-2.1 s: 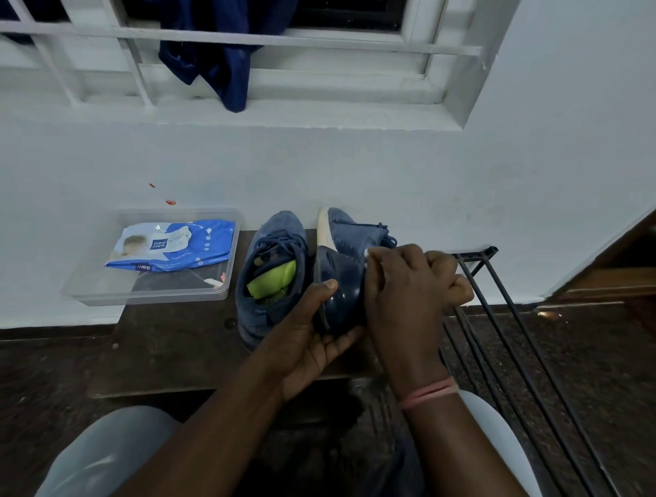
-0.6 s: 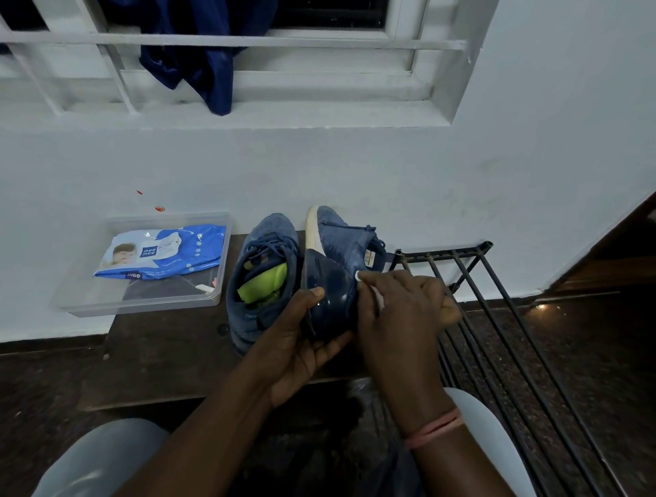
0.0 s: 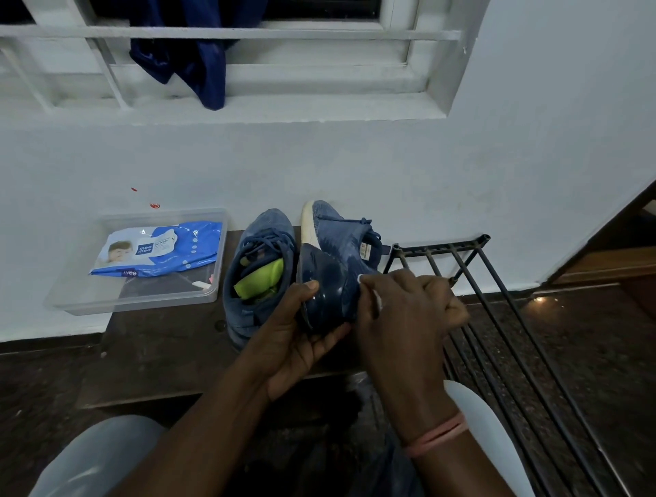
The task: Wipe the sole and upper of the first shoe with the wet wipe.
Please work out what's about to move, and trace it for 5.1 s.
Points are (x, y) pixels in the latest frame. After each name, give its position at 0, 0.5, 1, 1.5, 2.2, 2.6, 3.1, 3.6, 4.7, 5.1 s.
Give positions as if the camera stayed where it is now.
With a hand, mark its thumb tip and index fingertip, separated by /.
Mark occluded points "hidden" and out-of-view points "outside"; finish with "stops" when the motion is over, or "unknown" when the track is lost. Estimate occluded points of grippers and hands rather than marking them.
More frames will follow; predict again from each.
blue sneaker with white sole: (337, 262) (333, 265) (333, 263) (327, 261) (331, 266) (327, 265) (329, 266) (329, 266) (334, 273) (325, 282)
white wet wipe: (368, 287) (361, 263) (359, 290) (350, 287) (367, 302) (348, 280) (360, 270) (344, 290) (367, 300) (346, 314)
left hand: (323, 286)/(333, 278) (322, 287)/(336, 280) (320, 288)/(334, 283) (320, 291)/(331, 286) (325, 295)/(329, 288) (328, 304)/(336, 296) (327, 305)/(330, 294) (326, 307)/(335, 298) (327, 311)/(327, 301) (338, 329)/(304, 331)
right hand: (369, 286)/(365, 284) (362, 264)/(356, 260) (356, 287)/(347, 284) (344, 282)/(339, 277) (365, 299)/(358, 300) (343, 280)/(340, 273) (355, 269)/(352, 270) (341, 287)/(336, 288) (362, 289)/(356, 294) (340, 298)/(334, 300)

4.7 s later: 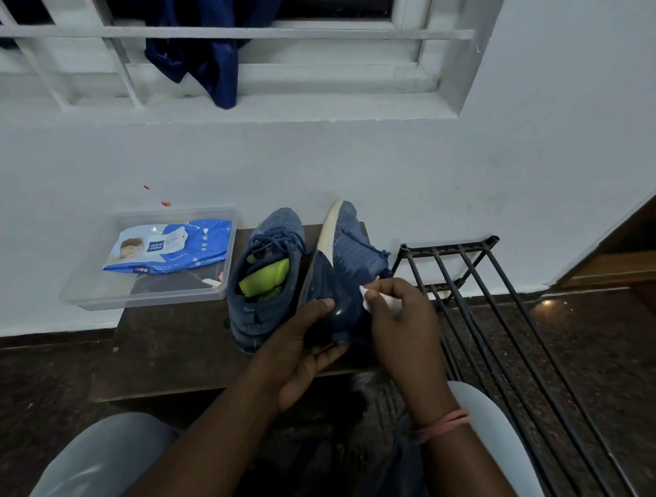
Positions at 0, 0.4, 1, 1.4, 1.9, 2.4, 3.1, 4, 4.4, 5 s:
white wet wipe: (377, 299) (356, 313) (379, 291) (376, 284) (373, 287) (398, 279) (358, 280) (346, 297) (352, 295) (376, 274)
left hand: (337, 310)/(337, 300) (348, 327)/(313, 330) (359, 335)/(334, 287) (356, 329)/(334, 285) (354, 326)/(330, 283) (356, 325)/(332, 282) (323, 304)/(324, 277) (312, 301)/(322, 279) (311, 302)/(324, 278) (315, 305)/(329, 284)
right hand: (372, 289)/(366, 293) (350, 297)/(344, 299) (371, 284)/(368, 283) (373, 282)/(367, 283) (367, 284)/(362, 286) (395, 268)/(393, 263) (362, 282)/(353, 282) (344, 295)/(338, 296) (345, 289)/(345, 297) (372, 266)/(370, 267)

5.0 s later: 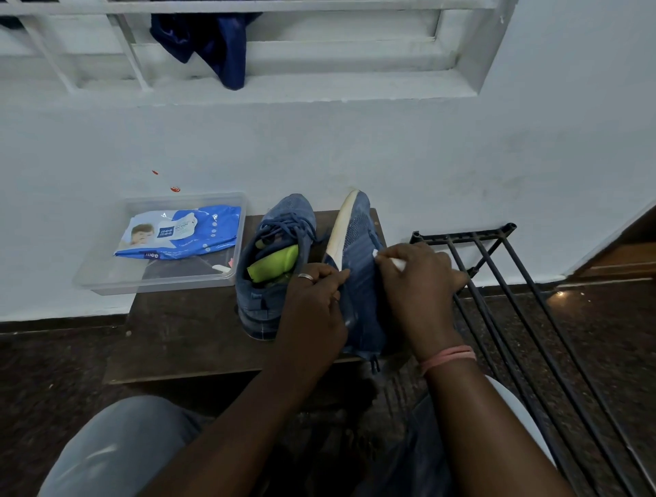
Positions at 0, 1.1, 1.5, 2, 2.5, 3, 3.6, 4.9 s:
white wet wipe: (388, 260) (388, 259) (383, 254) (385, 259) (366, 238) (367, 248) (353, 252) (380, 241)
left hand: (326, 292)/(340, 270) (327, 291)/(349, 268) (326, 291)/(349, 266) (324, 295)/(350, 265) (328, 299)/(352, 266) (335, 295)/(343, 276) (326, 289)/(326, 258) (359, 263)/(343, 230)
right hand: (384, 252)/(383, 253) (378, 251)/(370, 257) (372, 247)/(366, 253) (377, 252)/(372, 253) (382, 245)/(364, 238) (365, 245)/(361, 238) (355, 254)/(345, 253) (368, 235)/(366, 239)

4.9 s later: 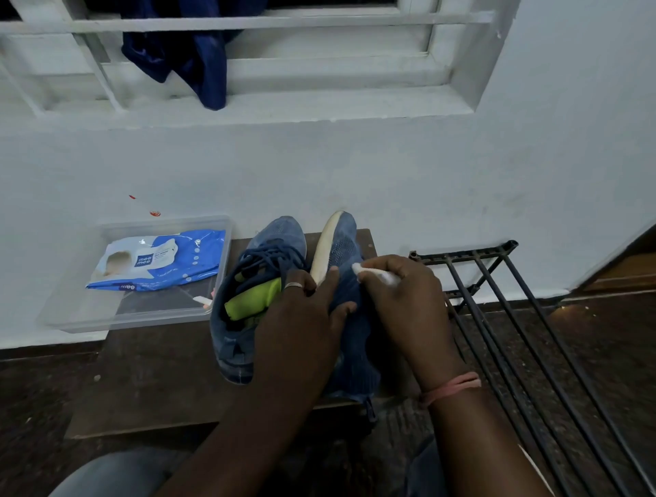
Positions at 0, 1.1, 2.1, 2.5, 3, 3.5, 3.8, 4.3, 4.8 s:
white wet wipe: (373, 274) (378, 278) (366, 277) (371, 263) (341, 271) (360, 261) (352, 270) (376, 271) (379, 306)
left hand: (350, 299)/(332, 261) (344, 298)/(331, 257) (342, 298)/(332, 258) (342, 298)/(326, 256) (335, 294)/(321, 256) (343, 298)/(326, 258) (342, 298)/(325, 256) (339, 295)/(320, 255) (322, 298)/(320, 272)
right hand: (359, 268)/(357, 272) (370, 273)/(368, 281) (350, 269)/(356, 279) (361, 250)/(363, 258) (333, 266)/(328, 268) (353, 251)/(355, 262) (348, 262)/(346, 270) (367, 267)/(369, 285) (370, 306)/(359, 304)

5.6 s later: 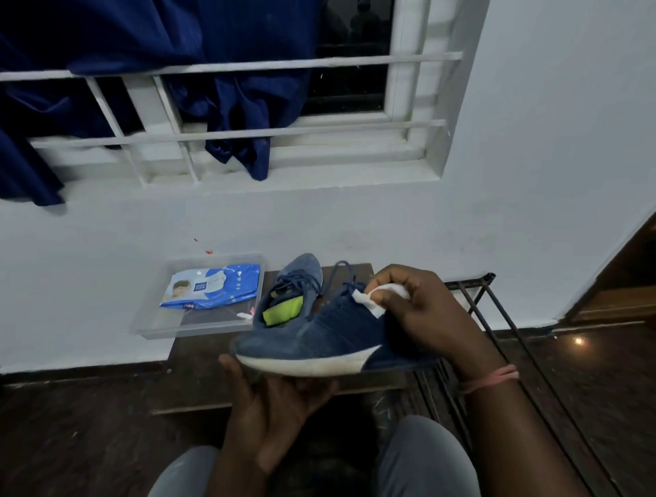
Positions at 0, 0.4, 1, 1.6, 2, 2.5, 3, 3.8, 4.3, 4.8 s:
blue sneaker with white sole: (333, 335) (327, 328) (322, 325) (301, 323) (297, 330) (304, 329) (316, 335) (322, 322) (304, 326) (306, 319)
white wet wipe: (377, 297) (379, 293) (345, 316) (322, 331) (345, 325) (320, 324) (357, 297) (288, 330) (326, 316) (283, 337)
left hand: (230, 351)/(298, 320) (270, 341)/(277, 318) (248, 348)/(269, 320) (226, 349)/(249, 326) (228, 350)/(247, 326) (233, 353)/(253, 325) (253, 351)/(269, 322) (251, 347)/(270, 324) (239, 346)/(255, 325) (238, 345)/(257, 325)
right hand: (376, 294)/(368, 296) (387, 295)/(377, 289) (355, 323)/(348, 317) (322, 334)/(317, 329) (345, 315)/(354, 315) (327, 338)/(319, 324) (369, 317)/(355, 293) (284, 357)/(286, 336) (333, 326)/(325, 323) (295, 345)/(287, 339)

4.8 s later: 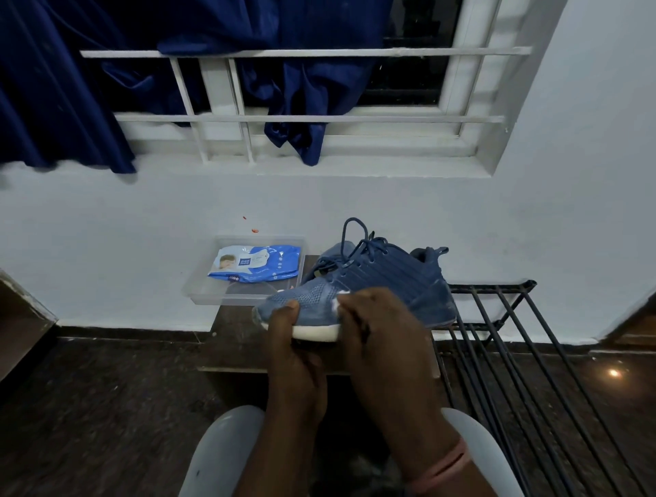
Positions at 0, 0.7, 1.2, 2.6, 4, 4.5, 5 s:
blue sneaker with white sole: (361, 288) (365, 285) (377, 293) (381, 302) (369, 296) (365, 297) (370, 299)
white wet wipe: (339, 301) (339, 303) (368, 301) (356, 308) (332, 314) (361, 303) (356, 313)
left hand: (297, 304)/(314, 289) (296, 300)/(312, 281) (315, 298)/(327, 286) (317, 308)/(326, 297) (321, 305)/(329, 307) (312, 303)/(319, 289) (320, 308)/(336, 303)
right hand: (351, 309)/(343, 303) (349, 315)/(338, 306) (373, 307)/(365, 291) (358, 320)/(357, 304) (329, 314)/(327, 309) (369, 305)/(363, 300) (368, 317)/(359, 315)

